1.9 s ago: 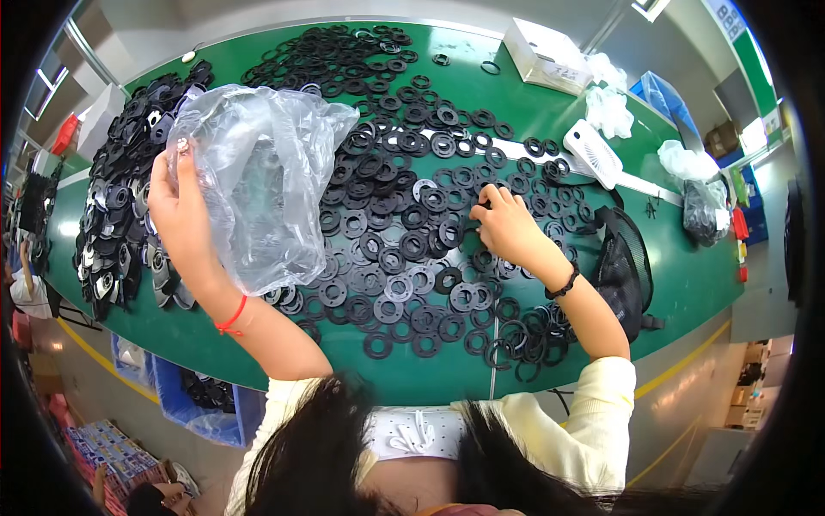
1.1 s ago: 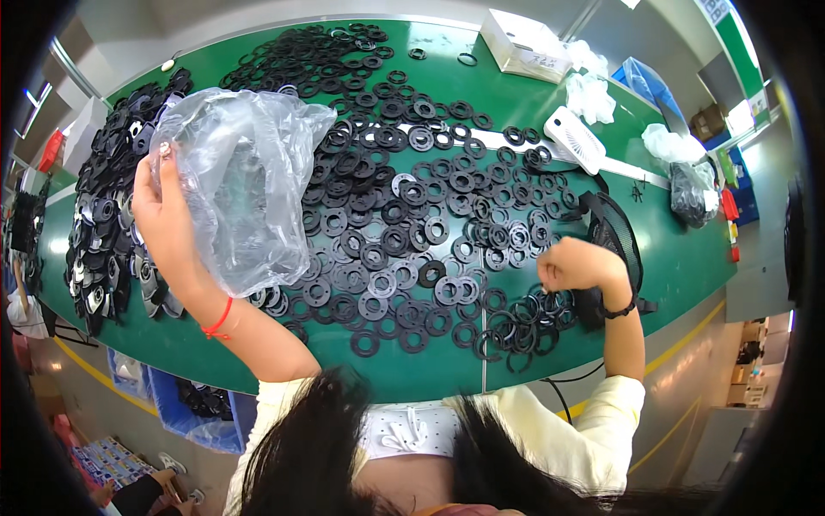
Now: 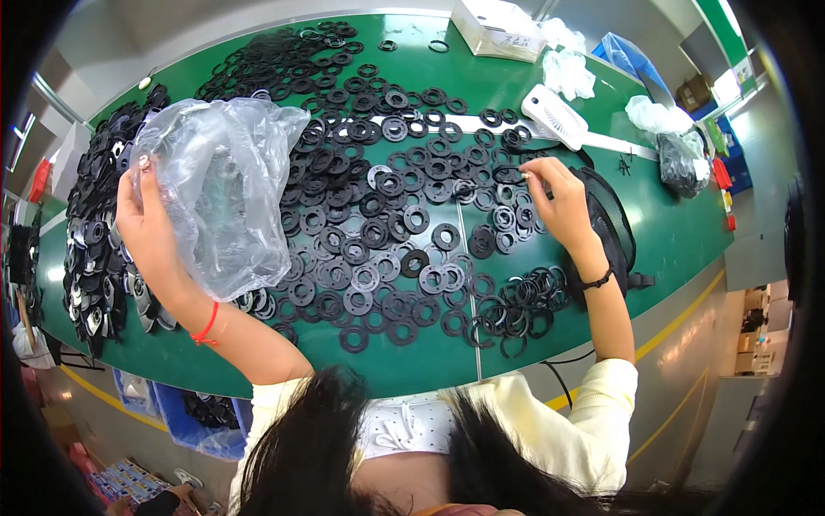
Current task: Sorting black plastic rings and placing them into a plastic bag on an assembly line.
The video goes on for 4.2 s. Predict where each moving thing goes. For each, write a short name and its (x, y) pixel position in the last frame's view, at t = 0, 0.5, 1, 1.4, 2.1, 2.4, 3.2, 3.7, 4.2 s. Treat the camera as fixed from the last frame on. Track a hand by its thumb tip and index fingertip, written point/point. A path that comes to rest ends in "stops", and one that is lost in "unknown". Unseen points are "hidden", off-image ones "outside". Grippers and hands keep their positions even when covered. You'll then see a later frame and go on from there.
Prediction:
clear plastic bag: (219, 191) (225, 188) (222, 193) (224, 191) (266, 173) (316, 161) (327, 153) (367, 160) (366, 163)
handful of black plastic rings: hidden hidden hidden hidden (434, 164) (445, 156) (411, 166) (388, 174) (387, 179)
handful of black plastic rings: hidden hidden hidden hidden hidden hidden hidden (498, 187) (460, 188)
left hand: (146, 164)/(153, 159) (150, 160)/(156, 150) (147, 169)/(154, 160) (148, 168)/(157, 162) (208, 149)/(214, 149) (287, 143)/(291, 141) (356, 150)/(375, 147) (309, 119)/(318, 118) (315, 125)/(320, 124)
right hand: (528, 177)/(527, 169) (497, 264)/(493, 237) (425, 271)/(404, 237) (426, 217)/(429, 141) (435, 179)/(435, 158) (445, 125)/(423, 134) (332, 179)/(324, 174) (484, 206)/(497, 143) (449, 205)/(458, 183)

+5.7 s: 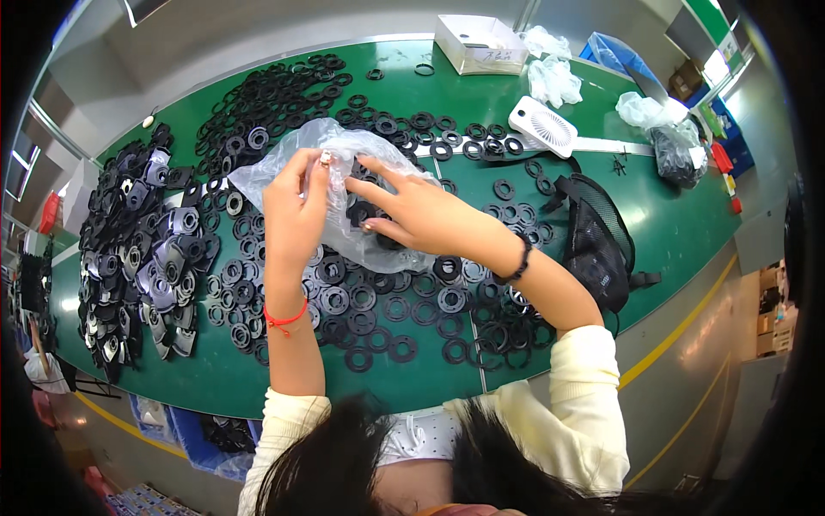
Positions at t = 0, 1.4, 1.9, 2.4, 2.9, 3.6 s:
clear plastic bag: (338, 187) hidden (316, 182) (361, 192) (344, 186) (343, 193)
handful of black plastic rings: hidden hidden (414, 198) (483, 196) (415, 209) hidden
right hand: (367, 221)/(360, 187) (384, 261)/(387, 234) (395, 242)/(403, 226) (481, 166)/(466, 179) (402, 172)/(382, 200) (480, 193)/(464, 195)

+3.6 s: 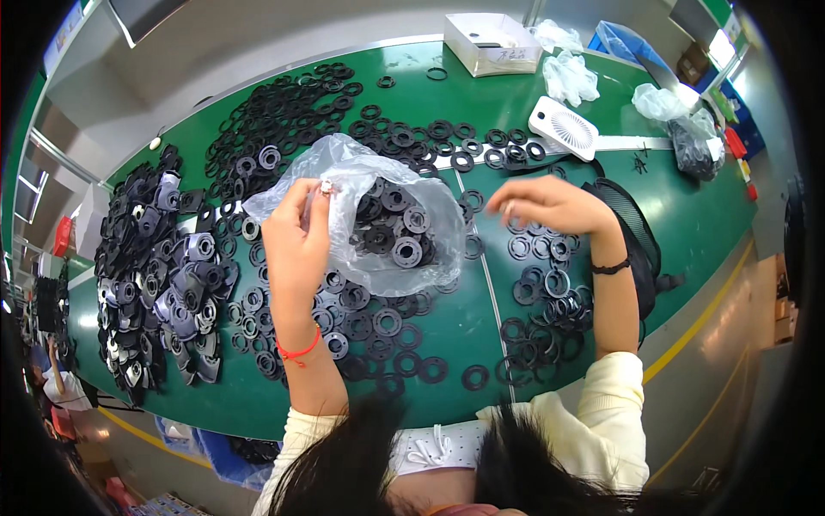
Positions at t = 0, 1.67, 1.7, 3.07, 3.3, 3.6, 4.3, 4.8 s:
clear plastic bag: (367, 217) (364, 217) (367, 216) (376, 219) (381, 219) stops
black mesh pouch with strap: (633, 245) (633, 245) (633, 245) (619, 256) (632, 246) stops
handful of black plastic rings: (539, 243) (443, 225) (434, 236) hidden hidden hidden hidden hidden
flat black plastic ring: hidden hidden hidden hidden (557, 235) (563, 236) (560, 236) (567, 206)
right hand: (510, 209)/(492, 210) (444, 234)/(454, 214) (432, 262)/(443, 238) (621, 181)/(630, 160) (557, 246)/(553, 215) (562, 249)/(551, 225) (571, 235)/(561, 223) (549, 245)/(554, 237)

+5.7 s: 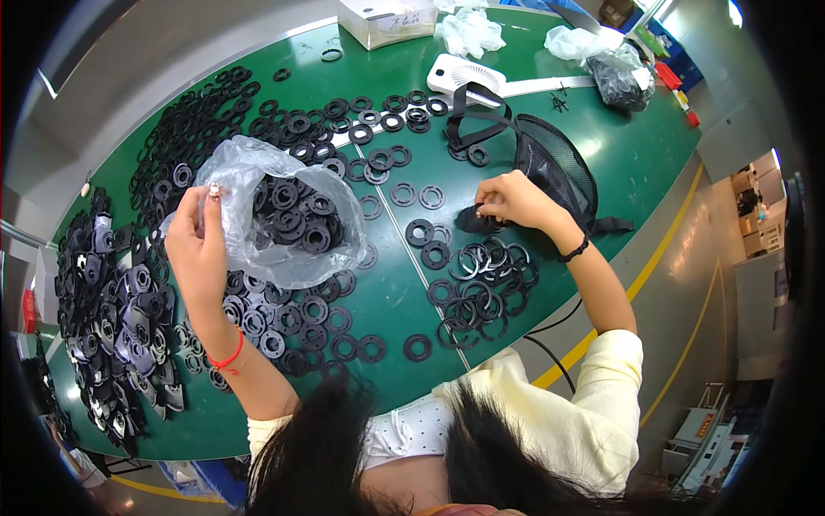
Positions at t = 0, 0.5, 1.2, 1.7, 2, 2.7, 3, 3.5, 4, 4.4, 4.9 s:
clear plastic bag: (281, 214) (281, 215) (281, 214) (284, 215) (279, 211) (253, 216) stops
thin black plastic ring: (474, 217) (494, 271) hidden hidden hidden hidden hidden hidden hidden hidden hidden
left hand: (211, 196)/(216, 194) (211, 196)/(217, 195) (209, 195)/(213, 198) (214, 195)/(217, 195) (207, 196)/(209, 200) (177, 211)/(181, 214) stops
right hand: (481, 214)/(484, 205) (493, 267)/(486, 254) (415, 248)/(406, 236) (414, 242)/(413, 200) (453, 199)/(478, 165) (408, 182)/(411, 164) (404, 110)/(399, 90) (386, 108)/(403, 104) (346, 94)/(348, 91) (350, 98)/(360, 95) (386, 105)/(386, 100)

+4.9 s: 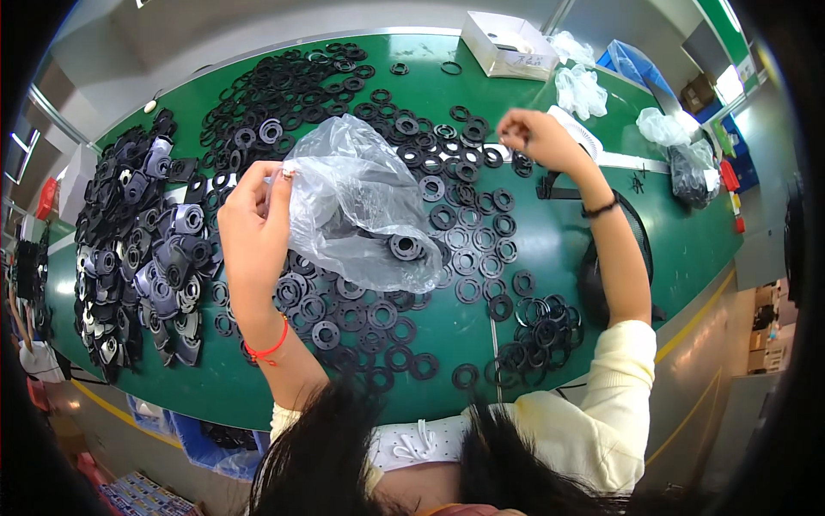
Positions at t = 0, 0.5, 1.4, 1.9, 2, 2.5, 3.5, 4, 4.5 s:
clear plastic bag: (358, 206) (358, 205) (357, 206) (361, 207) (361, 207) (363, 207) (264, 216) (244, 218) (217, 151)
thin black plastic ring: hidden hidden (492, 256) (493, 280) (493, 280) (530, 281) hidden hidden hidden
left hand: (285, 171)/(288, 177) (286, 165)/(287, 170) (286, 170)/(287, 175) (289, 166)/(292, 173) (289, 166)/(292, 173) (292, 166)/(295, 171) (120, 231)/(126, 212) (105, 194)/(109, 178) outside
right hand: (505, 140)/(505, 134) (552, 314)/(551, 295) (486, 272)/(503, 253) (537, 281)/(533, 271) (516, 292)/(522, 268) (532, 279)/(534, 270) (393, 280)/(375, 219) (433, 240)/(433, 204) (408, 271)/(398, 230)

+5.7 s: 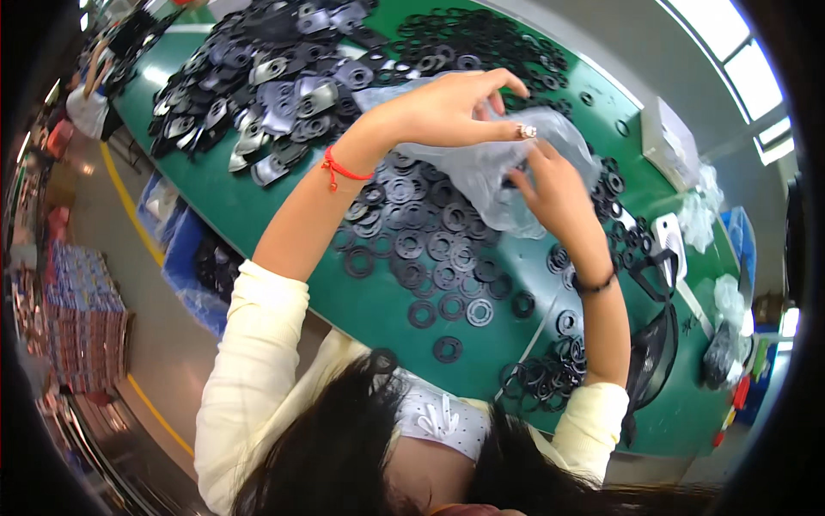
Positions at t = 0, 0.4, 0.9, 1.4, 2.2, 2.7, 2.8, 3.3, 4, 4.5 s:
clear plastic bag: (496, 155) (466, 161) (466, 161) (466, 161) (466, 161) (466, 161) (466, 161) (466, 161) (463, 145) (448, 134)
handful of black plastic rings: hidden hidden hidden hidden (352, 207) (387, 247) (392, 258) (410, 253) (514, 198) (481, 182)
handful of black plastic rings: hidden hidden hidden hidden (464, 281) (464, 282) (464, 279) (488, 262) (553, 221) (516, 161)
thin black plastic ring: hidden (354, 263) (355, 266) (284, 225) hidden hidden hidden hidden hidden hidden
left hand: (517, 136)/(519, 97) (350, 226)/(358, 184) (363, 285)/(365, 268) (311, 244)/(306, 237) (384, 274)/(378, 197) (397, 273)/(389, 245) (403, 277)/(397, 252) (410, 267)/(413, 251) (510, 215)/(514, 199) (485, 179)/(492, 149)
right hand: (511, 174)/(519, 149) (416, 366)/(382, 347) (431, 330)/(416, 304) (361, 238)/(344, 196) (569, 346)/(572, 333) (439, 333)/(437, 269) (431, 319)/(429, 260) (476, 275)/(477, 262) (547, 199)/(542, 209) (542, 143)/(527, 141)

